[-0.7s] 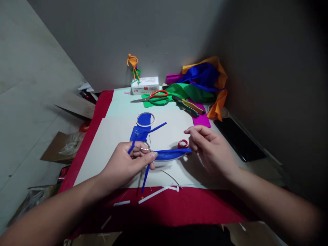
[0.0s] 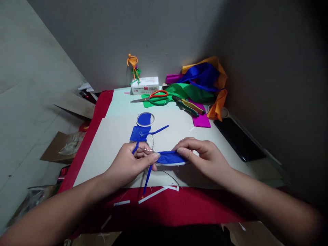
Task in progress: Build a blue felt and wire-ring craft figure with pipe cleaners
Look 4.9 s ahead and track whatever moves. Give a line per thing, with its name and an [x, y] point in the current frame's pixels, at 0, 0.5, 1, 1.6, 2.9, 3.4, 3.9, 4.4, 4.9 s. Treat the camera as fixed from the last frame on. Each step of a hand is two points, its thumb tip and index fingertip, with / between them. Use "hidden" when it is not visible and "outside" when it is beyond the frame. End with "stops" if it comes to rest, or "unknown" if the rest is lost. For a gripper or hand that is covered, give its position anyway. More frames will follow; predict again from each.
wire figure wrapped in blue ribbon: [155, 156] [155, 155] [160, 158] [163, 161] [166, 164] [168, 171] [165, 163] [164, 160] [156, 154]
left hand: [160, 155]/[154, 160] [161, 154]/[155, 157] [165, 160]/[160, 158] [167, 164]/[166, 162] [166, 172]/[172, 158] [164, 172]/[174, 171] [160, 168]/[171, 166] [158, 164]/[164, 166] [159, 156]/[155, 158]
right hand: [177, 150]/[174, 155] [173, 164]/[165, 154] [182, 154]/[172, 153] [179, 170]/[171, 164] [167, 165]/[163, 168] [169, 164]/[170, 169] [169, 158]/[171, 158] [171, 157]/[172, 155] [178, 155]/[170, 155]

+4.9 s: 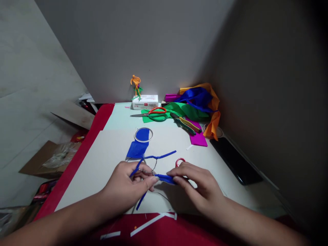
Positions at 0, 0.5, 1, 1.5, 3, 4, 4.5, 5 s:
wire figure wrapped in blue ribbon: [155, 175] [155, 173] [158, 174] [160, 182] [160, 190] stops
white tape backing strip: hidden hidden [171, 178] [175, 178] [167, 196] hidden hidden hidden
left hand: [157, 177]/[154, 180] [159, 174]/[152, 177] [161, 176]/[159, 181] [162, 186]/[165, 187] [163, 196]/[162, 203] [157, 193]/[156, 198] [158, 193]/[157, 197] [156, 194]/[157, 200]
right hand: [177, 178]/[169, 178] [182, 180]/[172, 172] [181, 175]/[175, 173] [175, 178]/[173, 181] [173, 194]/[169, 192] [170, 198]/[164, 198] [171, 199]/[164, 199] [170, 201]/[160, 200]

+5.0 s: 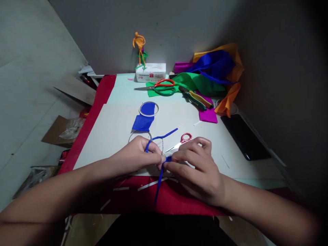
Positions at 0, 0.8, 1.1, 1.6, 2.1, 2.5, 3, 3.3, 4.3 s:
white tape backing strip: hidden hidden hidden hidden hidden hidden [173, 164] [175, 168] [189, 161]
left hand: [161, 162]/[162, 166] [164, 162]/[162, 165] [163, 162]/[161, 165] [163, 164]/[163, 168] [163, 165]/[162, 169] [164, 161]/[161, 164] [163, 163]/[165, 165] [164, 170]/[167, 171] [163, 166]/[152, 172]
right hand: [175, 168]/[165, 166] [176, 171]/[168, 172] [176, 170]/[169, 171] [176, 166]/[168, 166] [176, 166]/[171, 168] [181, 161]/[176, 162] [177, 155]/[173, 159] [176, 158]/[173, 162] [175, 165]/[170, 163]

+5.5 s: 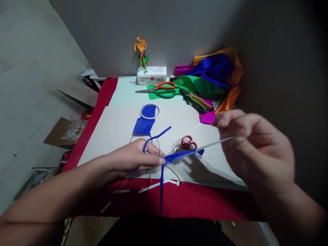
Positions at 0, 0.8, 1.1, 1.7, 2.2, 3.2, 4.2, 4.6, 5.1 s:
wire figure wrapped in blue ribbon: [163, 159] [164, 159] [166, 162] [167, 163] [168, 161] [168, 159] [171, 172] [178, 187] [179, 194]
white tape backing strip: [208, 146] [190, 139] stops
left hand: [166, 163]/[164, 167] [168, 164]/[166, 168] [167, 168]/[168, 167] [168, 174]/[167, 167] [169, 169]/[170, 172] [171, 165]/[170, 177] [169, 173]/[183, 156] [170, 183]/[187, 175] [169, 188]/[185, 181]
right hand: [230, 138]/[238, 136] [183, 163]/[175, 164] [183, 163]/[176, 164] [177, 163]/[179, 166] [176, 162]/[180, 165] [174, 158]/[180, 163] unknown

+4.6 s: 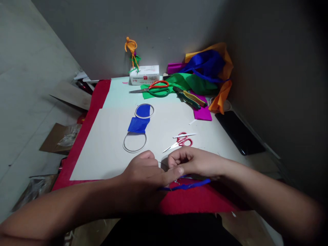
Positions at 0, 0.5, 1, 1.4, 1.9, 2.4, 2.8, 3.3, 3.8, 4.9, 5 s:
wire figure wrapped in blue ribbon: [174, 183] [175, 190] [175, 185] [171, 177] [168, 171] [155, 150] [156, 151] [154, 146] [158, 151] [159, 155] [159, 157]
left hand: [166, 180]/[182, 170] [165, 184]/[180, 176] [163, 189]/[176, 180] [159, 182]/[170, 174] [160, 170]/[168, 165] [158, 154]/[153, 154] [160, 154]/[156, 153] [158, 147]/[153, 151] [161, 150]/[156, 156] [165, 161]/[164, 158] [164, 161]/[163, 161]
right hand: [172, 174]/[176, 174] [169, 177]/[173, 176] [166, 168]/[174, 181] [174, 156]/[177, 173] [171, 157]/[182, 167] [181, 147]/[178, 142] [175, 154]/[170, 152] [173, 154]/[167, 142] [173, 157]/[168, 154] [167, 155]/[172, 161] [167, 157]/[173, 163]

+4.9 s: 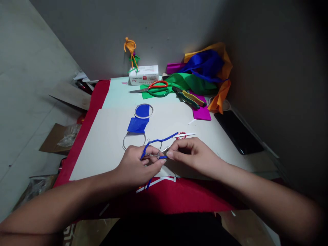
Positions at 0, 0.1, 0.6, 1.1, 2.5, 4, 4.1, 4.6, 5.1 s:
wire figure wrapped in blue ribbon: [159, 155] [159, 156] [155, 151] [152, 148] [151, 145] [157, 151] [159, 151] [163, 157] [158, 161]
left hand: [165, 160]/[163, 158] [164, 161]/[163, 161] [162, 156]/[158, 155] [160, 152]/[155, 151] [160, 149]/[153, 148] [160, 145]/[167, 149] [161, 147]/[168, 154] [163, 159]/[171, 158] [153, 157]/[170, 147]
right hand: [167, 155]/[171, 161] [166, 157]/[173, 163] [176, 140]/[170, 150] [176, 150]/[177, 149] [179, 145]/[177, 143] [167, 152]/[157, 166] [167, 154]/[160, 169] [169, 161]/[166, 169] [175, 162]/[165, 154]

